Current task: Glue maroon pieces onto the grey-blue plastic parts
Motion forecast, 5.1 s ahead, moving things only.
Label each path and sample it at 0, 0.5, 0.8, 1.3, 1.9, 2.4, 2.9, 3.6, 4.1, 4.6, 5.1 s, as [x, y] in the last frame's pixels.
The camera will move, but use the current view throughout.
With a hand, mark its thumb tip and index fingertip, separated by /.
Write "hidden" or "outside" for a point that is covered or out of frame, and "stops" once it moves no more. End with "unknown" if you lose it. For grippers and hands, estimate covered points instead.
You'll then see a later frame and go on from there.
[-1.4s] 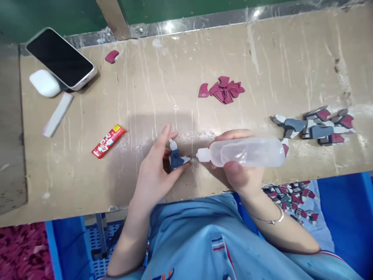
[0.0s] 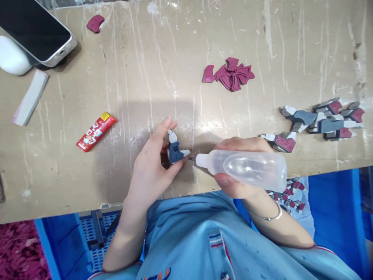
translucent glue bottle with needle tip: [245, 168] [248, 167] [235, 162] [295, 89] [319, 79] stops
grey-blue plastic part with white ends: [175, 151] [175, 151] [175, 152] [167, 150] [178, 153] [179, 150] [181, 149] [173, 150] [186, 154] [120, 152] [130, 150]
flat maroon piece: hidden hidden hidden hidden hidden [225, 117] [186, 149] [173, 151] [185, 158] [120, 154] [131, 152]
left hand: [181, 156]/[175, 116] [179, 157]/[177, 117] [183, 156]/[177, 117] [183, 156]/[164, 119] [186, 153]/[177, 122] [189, 153]/[175, 122] [185, 157]/[180, 121] [179, 155]/[170, 127] [187, 160]/[175, 127] [125, 153]/[109, 132] [127, 150]/[117, 134]
right hand: [205, 175]/[209, 150] [211, 178]/[209, 148] [199, 172]/[205, 142] [303, 79]/[289, 84] [225, 86]/[230, 92] [216, 114]/[215, 117] [199, 160]/[184, 156] [183, 158]/[170, 155] [197, 165]/[195, 147] outside outside

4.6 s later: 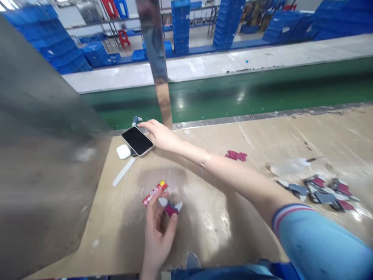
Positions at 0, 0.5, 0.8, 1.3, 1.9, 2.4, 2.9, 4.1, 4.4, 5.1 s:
grey-blue plastic part with white ends: [170, 208] [172, 207] [156, 197] [212, 209] [228, 217] [225, 214] [223, 215] [228, 215] stops
grey-blue plastic part with white ends: [136, 121] [127, 122] [172, 162] [177, 160] stops
flat maroon piece: [170, 210] [173, 209] [158, 199] [213, 214] [227, 220] [223, 217] [221, 217] [232, 221] [232, 222] [228, 221]
left hand: [174, 209]/[164, 192] [171, 207]/[162, 192] [161, 196]/[150, 186] [219, 214]/[205, 199] [242, 224]/[226, 208] [234, 222]/[220, 202] [232, 222]/[218, 203] [235, 217]/[219, 212] [235, 218]/[220, 213] [230, 220]/[214, 219]
right hand: [153, 133]/[139, 129] [130, 124]/[128, 123] [172, 165]/[171, 163] [220, 214]/[210, 207] [235, 223]/[229, 219] [231, 223]/[227, 219] [230, 224]/[225, 220] [227, 227]/[215, 199] [231, 223]/[214, 198] [238, 220]/[216, 201]

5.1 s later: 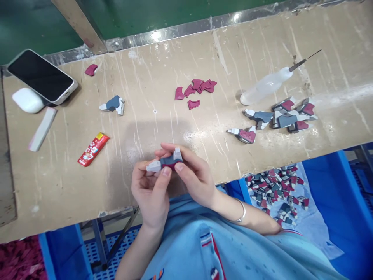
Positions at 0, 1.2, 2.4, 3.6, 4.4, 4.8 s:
grey-blue plastic part with white ends: [167, 162] [159, 162] [166, 160] [161, 164] stops
flat maroon piece: [168, 166] [163, 165] [169, 163] [162, 167] stops
left hand: [168, 165]/[157, 166] [161, 163]/[150, 169] [177, 164]/[160, 152] [178, 167]/[163, 158] [173, 167]/[162, 158] [171, 169]/[162, 157]
right hand: [174, 164]/[156, 147] [169, 177]/[157, 137] [172, 176]/[166, 143] [171, 175]/[156, 163] stops

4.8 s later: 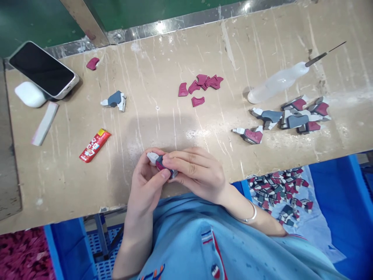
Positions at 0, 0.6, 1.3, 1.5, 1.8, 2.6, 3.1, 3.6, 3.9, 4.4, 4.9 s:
translucent glue bottle with needle tip: [277, 83] [277, 83] [277, 83] [277, 83] [277, 83] [227, 128] [222, 143] [206, 153] [204, 156] [204, 161] [217, 158]
grey-blue plastic part with white ends: [161, 164] [158, 165] [253, 148] stops
grey-blue plastic part with white ends: [115, 100] [115, 100] [111, 89] [121, 104] [151, 151] [152, 145] [163, 152] stops
flat maroon piece: [160, 166] [157, 167] [248, 148] stops
left hand: [172, 169]/[163, 156] [172, 167]/[162, 157] [133, 104]/[132, 96] [135, 106]/[128, 94] [150, 148]/[167, 133] [161, 147]/[145, 133] [175, 162]/[164, 134] [175, 164]/[168, 132] [174, 165]/[168, 131] stops
right hand: [172, 174]/[156, 165] [170, 173]/[151, 166] [241, 157]/[253, 142] [311, 128]/[278, 119] [342, 65]/[258, 87] [221, 131]/[194, 123] [215, 155]/[199, 135] [192, 166]/[187, 144] [190, 169]/[185, 146] [189, 176]/[181, 157] [200, 170]/[192, 149]

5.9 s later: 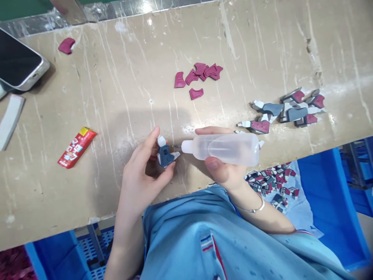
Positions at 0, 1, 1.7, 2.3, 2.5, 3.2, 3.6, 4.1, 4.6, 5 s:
translucent glue bottle with needle tip: [224, 149] [268, 80] stops
grey-blue plastic part with white ends: [166, 155] [163, 155] [166, 152] [162, 152] [165, 158] [163, 159] [161, 164] [162, 168] [162, 161] [165, 160]
flat maroon piece: [196, 93] [189, 101] [168, 152] [165, 154] [162, 161] [159, 162] [157, 167] [157, 171] [159, 165] [163, 165]
left hand: [171, 161]/[161, 126] [169, 160]/[158, 129] [171, 162]/[162, 127] [173, 168]/[153, 130] [172, 165]/[149, 132] [171, 168]/[158, 134] [170, 172]/[156, 139] [168, 177]/[158, 144] [171, 169]/[158, 139] [175, 164]/[152, 141]
right hand: [206, 162]/[193, 138] [193, 96]/[186, 104] [179, 161]/[168, 163] [171, 166]/[163, 170] [175, 172]/[181, 168] [171, 172]/[187, 165] [171, 175]/[179, 173] [168, 180]/[168, 182] [172, 173]/[185, 165] [172, 164]/[190, 154]

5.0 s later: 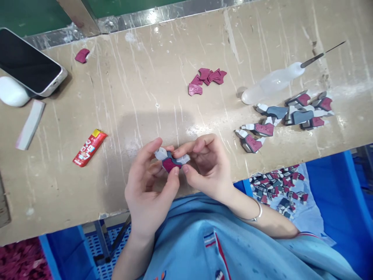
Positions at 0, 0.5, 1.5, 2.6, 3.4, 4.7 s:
grey-blue plastic part with white ends: [171, 160] [172, 162] [176, 166] [185, 156] [213, 147] [296, 131]
flat maroon piece: [170, 165] [170, 167] [173, 173] [185, 163] [213, 149] [297, 134]
grey-blue plastic part with white ends: [302, 117] [302, 117] [302, 117] [302, 117] [302, 117] [328, 135]
left hand: [180, 164]/[160, 142] [180, 168]/[162, 145] [178, 173]/[167, 144] [188, 164]/[165, 152] [199, 156]/[176, 157] [214, 163]/[218, 143]
right hand: [178, 164]/[194, 155] [176, 165]/[195, 156] [166, 171]/[154, 148] [189, 156]/[189, 136] [301, 135]/[304, 120] [314, 125]/[341, 109]

